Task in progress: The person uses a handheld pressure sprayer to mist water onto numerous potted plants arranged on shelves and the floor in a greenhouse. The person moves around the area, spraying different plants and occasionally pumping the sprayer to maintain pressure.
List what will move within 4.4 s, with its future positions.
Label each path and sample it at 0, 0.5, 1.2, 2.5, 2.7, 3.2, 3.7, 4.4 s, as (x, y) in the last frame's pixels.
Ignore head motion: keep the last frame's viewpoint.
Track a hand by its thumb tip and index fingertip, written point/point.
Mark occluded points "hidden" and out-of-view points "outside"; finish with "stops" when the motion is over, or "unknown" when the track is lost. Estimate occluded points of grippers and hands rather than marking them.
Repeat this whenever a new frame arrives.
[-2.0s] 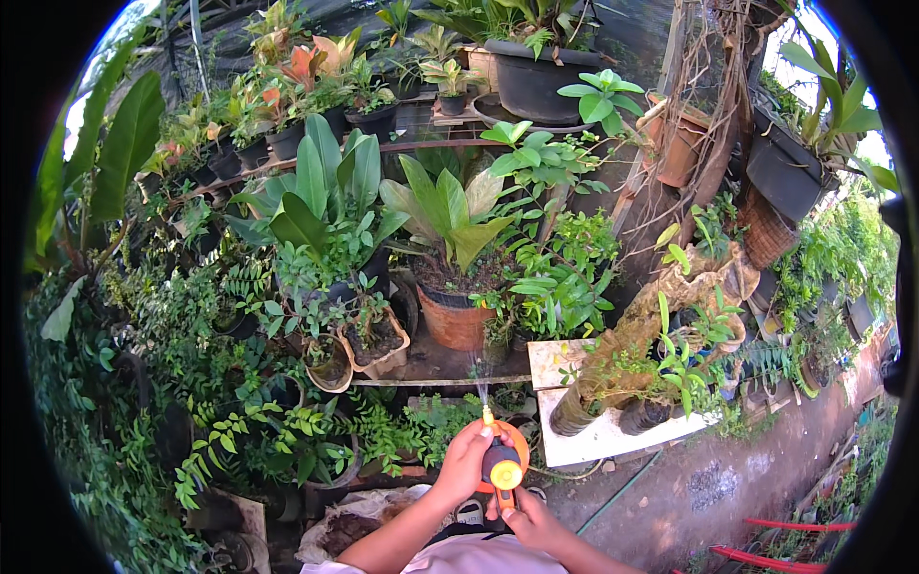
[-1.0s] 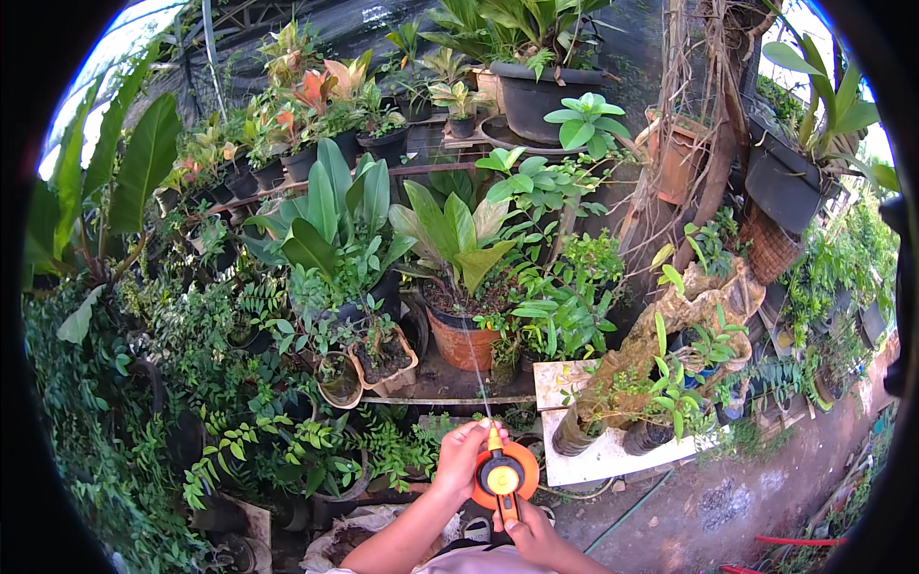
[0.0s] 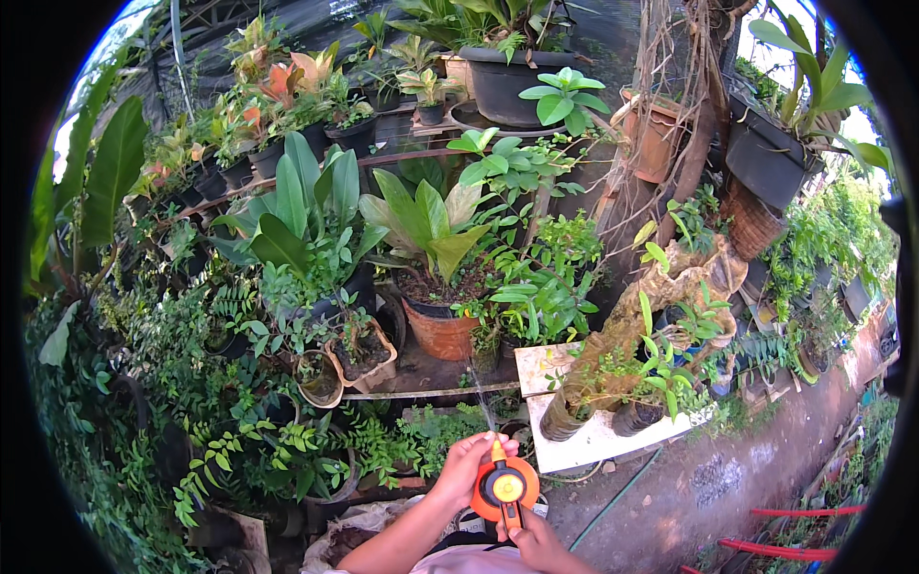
orange and black pressure sprayer: (505, 486) (496, 493) (499, 497) (499, 470) (507, 470) (531, 459) (496, 455) (455, 481)
left hand: (491, 434)/(504, 441) (482, 442)/(493, 449) (482, 446)/(492, 453) (486, 475)/(509, 477) (507, 475)/(527, 476) (524, 454)/(542, 456) (495, 451)/(515, 455) (423, 455)/(451, 465)
right hand: (516, 526)/(502, 523) (506, 533)/(492, 532) (508, 539)/(496, 535) (540, 522)/(523, 508) (545, 522)/(523, 511) (559, 517)/(536, 498) (534, 510)/(516, 507) (478, 527)/(459, 507)

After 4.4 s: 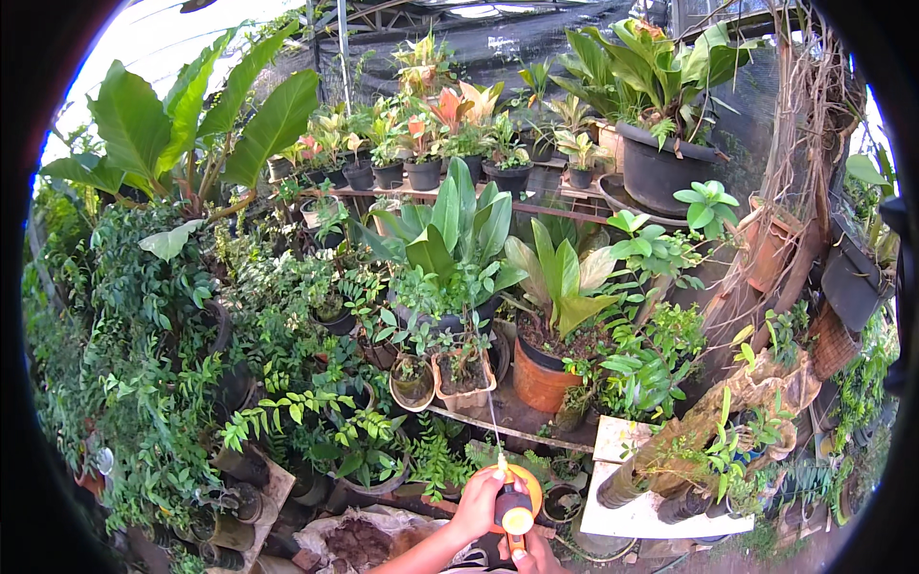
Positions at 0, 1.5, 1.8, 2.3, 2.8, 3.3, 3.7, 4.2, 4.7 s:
orange and black pressure sprayer: (515, 504) (473, 518) (475, 523) (477, 529) (477, 533) (492, 544) (535, 548) (570, 533) (541, 551)
left hand: (499, 472)/(517, 489) (448, 480)/(470, 494) (447, 486)/(469, 499) (451, 490)/(473, 504) (451, 494)/(473, 508) (465, 505)/(488, 517) (514, 504)/(532, 516) (544, 504)/(571, 516) (504, 536)/(536, 537)
right hand: (516, 549)/(506, 528) (481, 548)/(474, 548) (481, 552)/(478, 550) (483, 554)/(479, 554) (483, 558)/(481, 558) (500, 571)/(496, 569) (543, 573)/(532, 573) outside/(567, 568) outside

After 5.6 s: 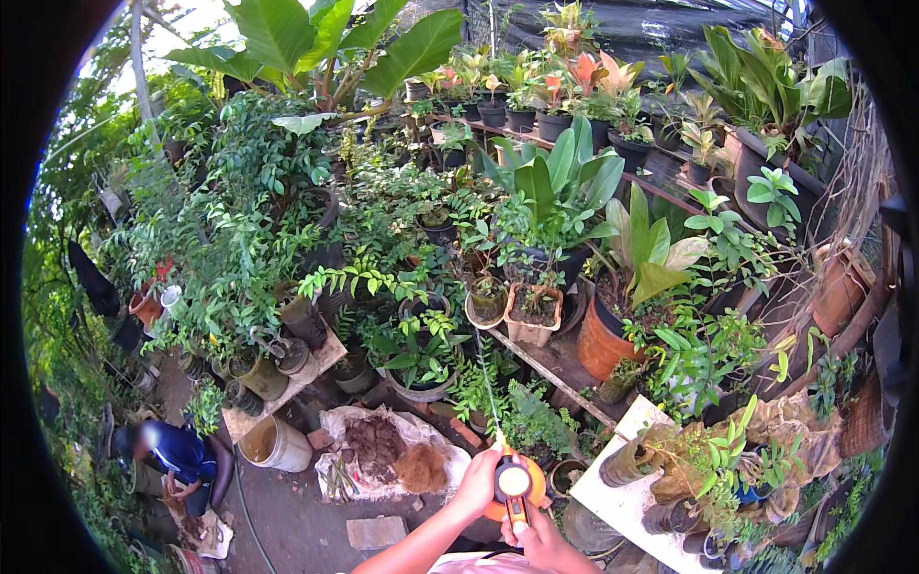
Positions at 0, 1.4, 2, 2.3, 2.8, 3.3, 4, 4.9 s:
orange and black pressure sprayer: (514, 484) outside outside outside outside outside (462, 563) (498, 562)
left hand: (495, 446)/(515, 462) (494, 531)/(503, 549) outside outside outside (463, 561)/outside (467, 517)/(477, 535) (467, 527)/(487, 537)
right hand: (515, 521)/(505, 517) outside outside outside outside outside (457, 573)/(456, 568) outside

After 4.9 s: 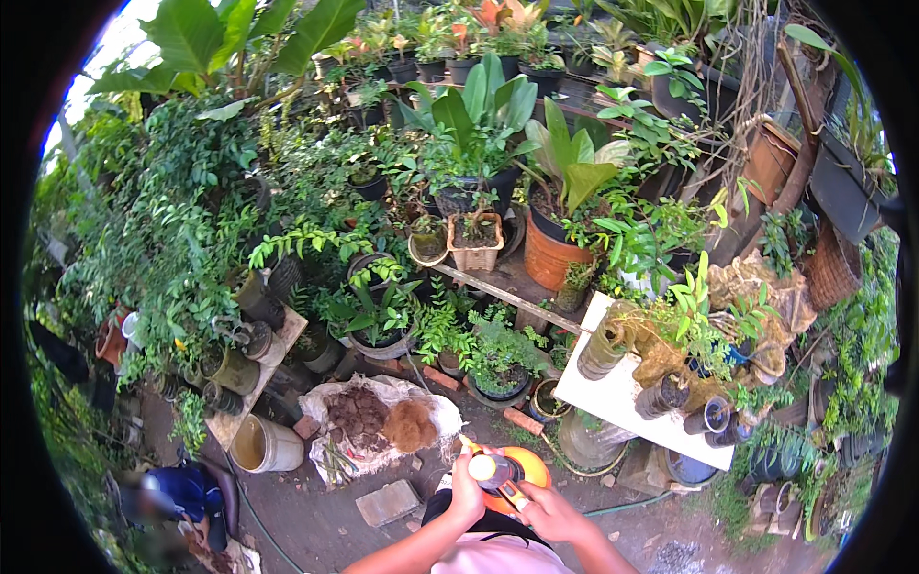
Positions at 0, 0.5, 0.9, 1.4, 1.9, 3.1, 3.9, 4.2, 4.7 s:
orange and black pressure sprayer: (507, 476) (489, 466) (453, 436) (365, 381) (351, 374) (309, 426) (326, 498) (324, 514) (307, 511)
left hand: (465, 449)/(488, 454) (453, 433)/(476, 439) (434, 394)/(456, 410) (355, 337)/(378, 359) (341, 333)/(364, 354) (274, 404)/(301, 410) (280, 476)/(314, 478) (283, 488)/(312, 488) (266, 476)/(279, 475)
right hand: (521, 502)/(512, 501) (504, 492)/(501, 497) (454, 474)/(454, 468) (360, 425)/(365, 422) (345, 419)/(352, 410) (331, 462)/(330, 458) (364, 534)/(355, 527) (356, 547)/(359, 542) (325, 552)/(339, 538)

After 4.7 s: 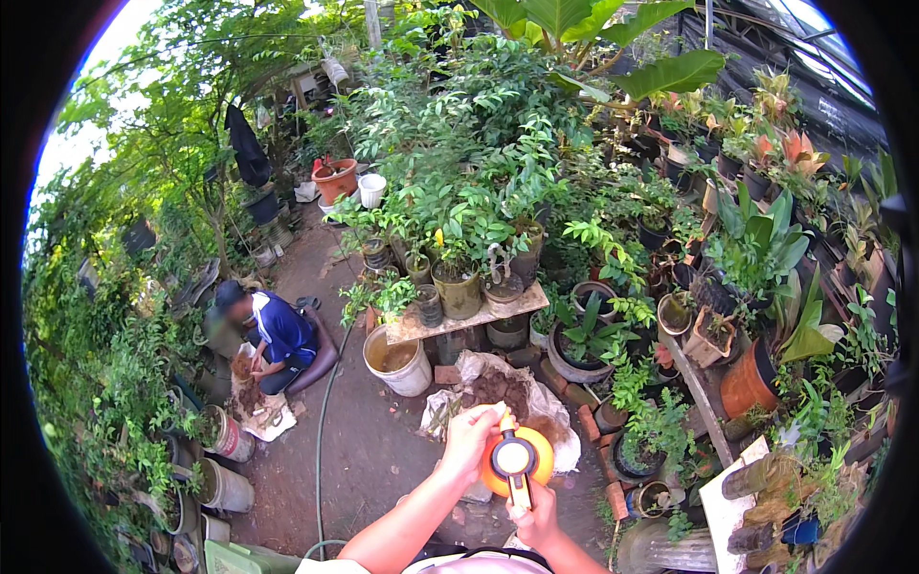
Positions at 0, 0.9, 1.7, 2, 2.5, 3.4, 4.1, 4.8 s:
orange and black pressure sprayer: (515, 459) (376, 370) (399, 453) (378, 447) (325, 386) (324, 341) (326, 330) (322, 318)
left hand: (499, 407)/(508, 414) (389, 335)/(398, 344) (366, 388)/(378, 383) (379, 432)/(388, 430) (321, 367)/(322, 363) (302, 309)/(325, 298) (350, 301)/(362, 310) (349, 285)/(353, 296)
right hand: (512, 503)/(510, 496) (357, 400)/(366, 408) (393, 460)/(410, 461) (377, 455)/(391, 459) (329, 401)/(341, 405) (312, 358)/(325, 364) (307, 345)/(315, 350) (304, 336)/(312, 340)

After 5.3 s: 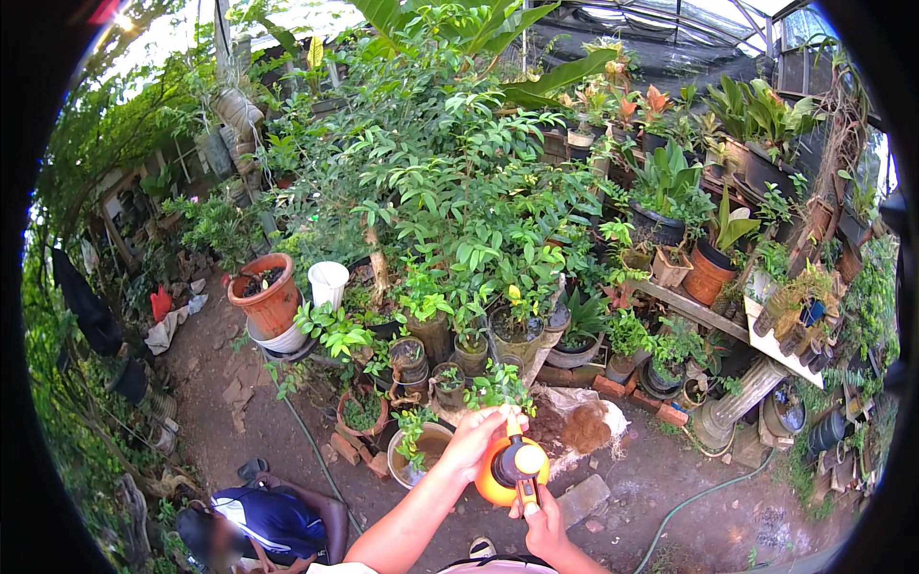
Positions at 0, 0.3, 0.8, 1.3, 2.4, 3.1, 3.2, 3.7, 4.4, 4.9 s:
orange and black pressure sprayer: (511, 468) (510, 467) (510, 463) (513, 478) (567, 491) (603, 450) (602, 448) (582, 420) (454, 400) (446, 421)
left hand: (506, 408)/(519, 412) (503, 408)/(518, 412) (500, 409)/(514, 414) (497, 432)/(515, 438) (538, 450)/(552, 454) (581, 417)/(595, 420) (582, 415)/(594, 420) (570, 427)/(579, 397) (433, 386)/(462, 383) (432, 405)/(451, 403)
right hand: (530, 503)/(518, 500) (527, 502)/(515, 500) (530, 495)/(519, 492) (515, 509)/(506, 510) (579, 513)/(569, 517) (617, 493)/(599, 500) (615, 494)/(597, 501) (590, 474)/(576, 471) (454, 451)/(447, 449) (439, 465)/(426, 465)

